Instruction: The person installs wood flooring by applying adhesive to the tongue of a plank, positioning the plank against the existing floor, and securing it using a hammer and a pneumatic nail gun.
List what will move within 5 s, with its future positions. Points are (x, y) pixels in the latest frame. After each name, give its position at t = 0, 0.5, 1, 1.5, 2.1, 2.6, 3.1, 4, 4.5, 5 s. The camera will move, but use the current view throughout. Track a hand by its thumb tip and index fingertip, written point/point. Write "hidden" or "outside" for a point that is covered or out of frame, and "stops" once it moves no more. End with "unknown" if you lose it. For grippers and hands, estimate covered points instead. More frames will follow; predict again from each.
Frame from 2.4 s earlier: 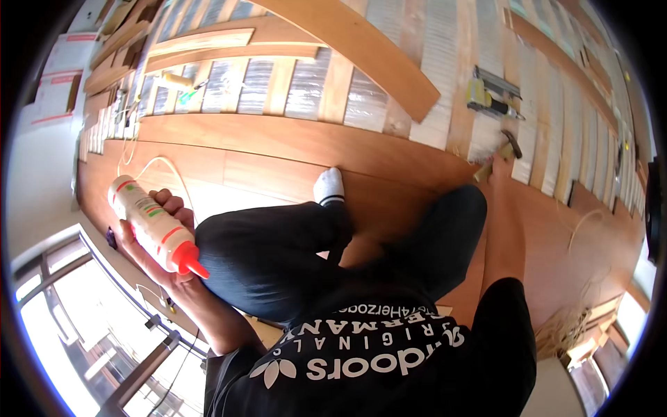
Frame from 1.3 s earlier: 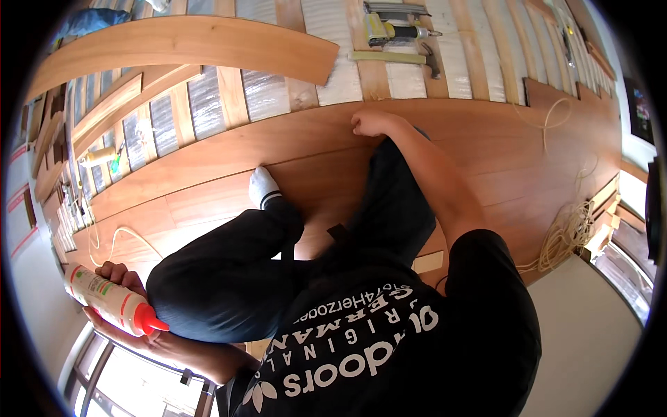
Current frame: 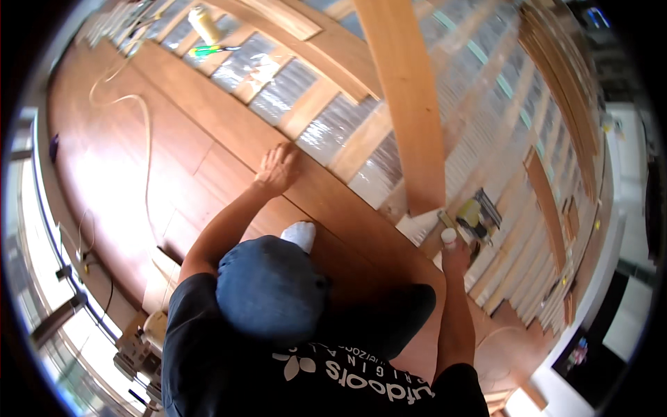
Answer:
white glue bottle with red nozzle: (449, 239) (459, 256) stops
wooden floor plank with grooved underside: (269, 151) (269, 151) (266, 129) (261, 139) (270, 122) (248, 132) (193, 157) (142, 247) (135, 221) (151, 214)
left hand: (297, 173)/(297, 149) (308, 171)/(312, 147) (313, 170)/(314, 150) (309, 167)/(312, 149) (296, 154)/(305, 137) (289, 165)/(288, 144) (232, 140)/(252, 136) (163, 173)/(172, 150) (144, 169)/(150, 149) (176, 205)/(198, 180)
right hand: (445, 251)/(457, 242) (401, 184)/(415, 166) (401, 238)/(406, 227) (386, 244)/(391, 228) (366, 226)/(374, 207) (396, 249)/(406, 231) (414, 298)/(422, 281) (423, 278)/(447, 261) (357, 248)/(345, 227) (279, 217)/(276, 212)

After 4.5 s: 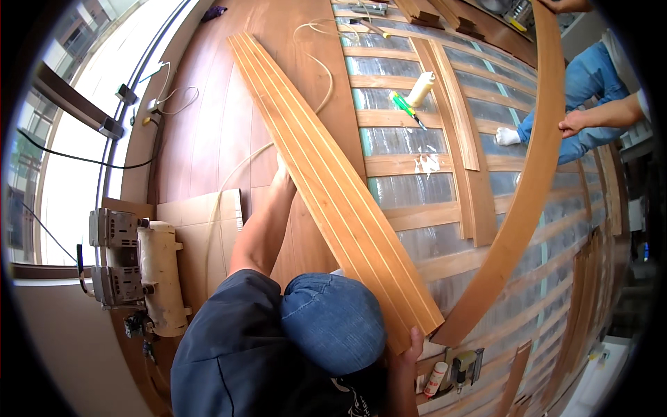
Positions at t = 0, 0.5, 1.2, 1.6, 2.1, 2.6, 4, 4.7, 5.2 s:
white glue bottle with red nozzle: (436, 378) (436, 378) (436, 378) (436, 378) (436, 378) (436, 378) (436, 378) (435, 374) outside
wooden floor plank with grooved underside: (328, 177) (300, 180) (228, 147) (219, 161) (261, 132) stops
long wooden floor plank: (541, 167) (541, 167) (541, 167) (541, 167) (475, 204) (452, 168) (391, 330) (346, 299) (381, 310)
left hand: (297, 128)/(317, 121) (295, 182)/(326, 184) (237, 208)/(241, 218) (207, 209)/(199, 204) (438, 163)/(436, 166) (451, 146)/(459, 149) (350, 252)/(370, 245) (393, 258)/(398, 262) (411, 278)/(417, 284)
right hand: (416, 328)/(409, 309) (362, 266)/(355, 260) (411, 387)/(412, 380) (399, 375)/(402, 371) (435, 336)/(441, 335) (435, 329)/(441, 329) (400, 409)/(399, 412) (427, 379)/(436, 376) outside

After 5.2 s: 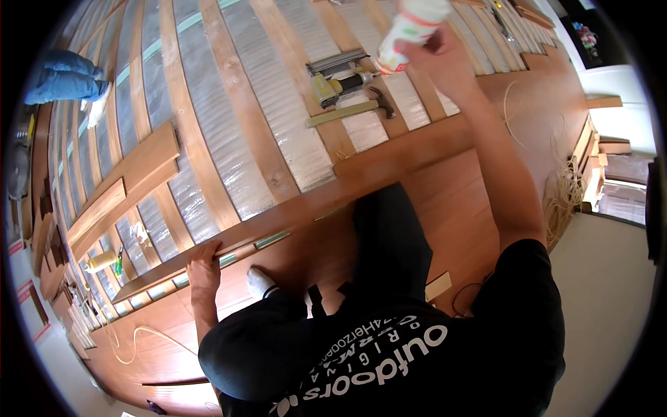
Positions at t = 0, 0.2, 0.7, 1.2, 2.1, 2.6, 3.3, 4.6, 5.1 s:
white glue bottle with red nozzle: (410, 33) (505, 81) (525, 121) (226, 123) (101, 283) (107, 287) (151, 243) (180, 206) (209, 196)
long wooden floor plank: (287, 216) (286, 196) (278, 192) (205, 257) (156, 287) (163, 276) (156, 297) (189, 255) (206, 243)
left hand: (214, 254)/(219, 242) (235, 229)/(234, 221) (256, 216)/(254, 208) (217, 230)/(212, 228) (227, 208)/(226, 202) (233, 187)/(231, 179) (212, 224)/(211, 212) (180, 251)/(182, 252) (181, 253)/(179, 251)
right hand: (398, 46)/(405, 27) (522, 87)/(516, 67) (550, 128)/(516, 96) (214, 128)/(212, 125) (104, 291)/(98, 281) (112, 296)/(106, 289) (150, 258)/(142, 241) (178, 224)/(175, 209) (206, 216)/(202, 203)

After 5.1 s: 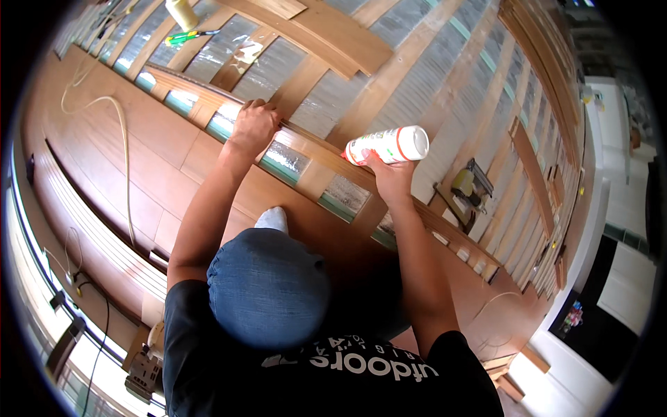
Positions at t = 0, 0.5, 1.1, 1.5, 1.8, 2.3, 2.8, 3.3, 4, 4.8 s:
white glue bottle with red nozzle: (386, 146) (483, 236) (514, 271) (513, 260) (505, 289) (505, 335) (503, 367) (501, 372) (515, 376) (494, 363)
long wooden floor plank: (307, 149) (385, 189) (389, 196) (376, 196) (359, 178) (404, 185) (473, 240) (381, 196) (327, 204) (346, 212)
left hand: (277, 123)/(276, 117) (349, 166)/(348, 163) (326, 161)/(332, 153) (334, 177)/(341, 171) (388, 198)/(384, 189) (361, 163)/(367, 152) (309, 214)/(323, 194) (226, 153)/(247, 134) (200, 144)/(214, 128) (196, 145)/(210, 130)
right hand: (367, 151)/(375, 140) (468, 230)/(474, 225) (505, 265)/(508, 265) (502, 258)/(507, 260) (508, 285)/(506, 277) (506, 335)/(506, 320) (501, 370)/(507, 359) (497, 379)/(506, 364) (511, 389)/(527, 361) (488, 364)/(496, 355)

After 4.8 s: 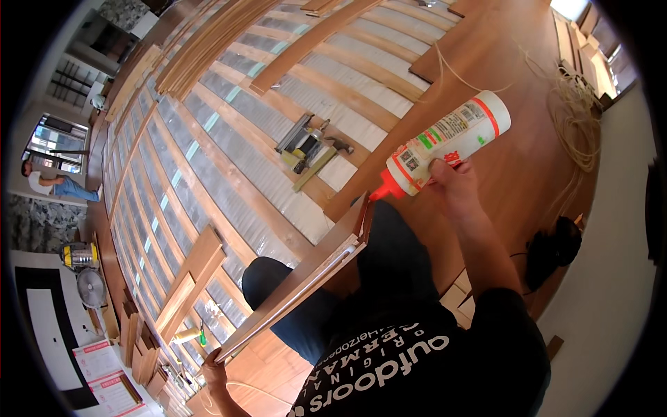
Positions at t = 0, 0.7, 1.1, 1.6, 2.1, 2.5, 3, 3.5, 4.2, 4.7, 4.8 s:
white glue bottle with red nozzle: (445, 145) (479, 131) (475, 215) stops
long wooden floor plank: (307, 274) (275, 295) (265, 311) (263, 313) (283, 321) (257, 315) (213, 281) (278, 281) (272, 289) (271, 292) (277, 294)
left hand: (222, 358)/(219, 350) (227, 354)/(224, 348) (225, 354)/(224, 347) (226, 353)/(224, 347) (244, 364)/(239, 355) (234, 358)/(227, 348) (219, 325)/(204, 314) (235, 304)/(234, 301) (239, 289)/(244, 299) (235, 294)/(240, 304) (236, 308)/(239, 316)
right hand: (437, 164)/(432, 140) (470, 141)/(456, 141) (456, 168)/(443, 173) (451, 165)/(430, 177) (455, 146)/(429, 159) (366, 152)/(364, 149) (250, 99)/(254, 98) (361, 154)/(354, 152) (336, 164)/(326, 152) (314, 189)/(308, 184) (306, 209)/(298, 203)

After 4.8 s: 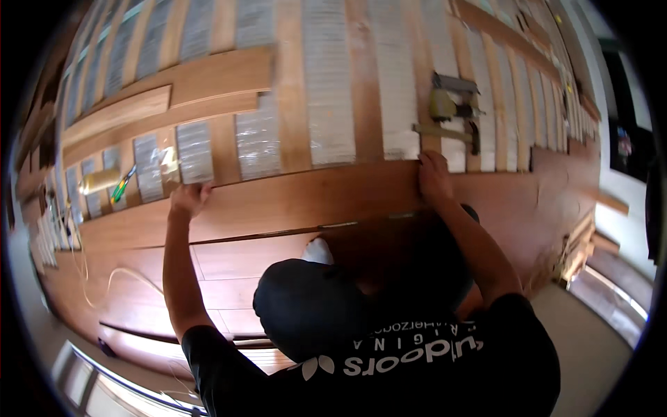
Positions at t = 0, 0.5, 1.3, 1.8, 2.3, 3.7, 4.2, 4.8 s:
claw hammer with yellow-green handle: (448, 133) (448, 133) (448, 133) (448, 133) (448, 133) (183, 157) (181, 154) (182, 163)
long wooden floor plank: (281, 203) (271, 213) (271, 218) (266, 215) (108, 289) stops
left hand: (210, 184)/(200, 194) (199, 191)/(188, 200) (203, 191)/(200, 201) (192, 186)/(193, 190) (229, 228)/(211, 218) (165, 234)/(153, 231) (164, 237)/(152, 233) (166, 241)/(154, 235)
right hand: (420, 167)/(420, 155) (380, 189)/(382, 178) (383, 192)/(384, 181) (384, 195)/(384, 184) (457, 132)/(451, 140) (182, 171)/(176, 158) (182, 164)/(175, 154) (181, 172)/(175, 162)

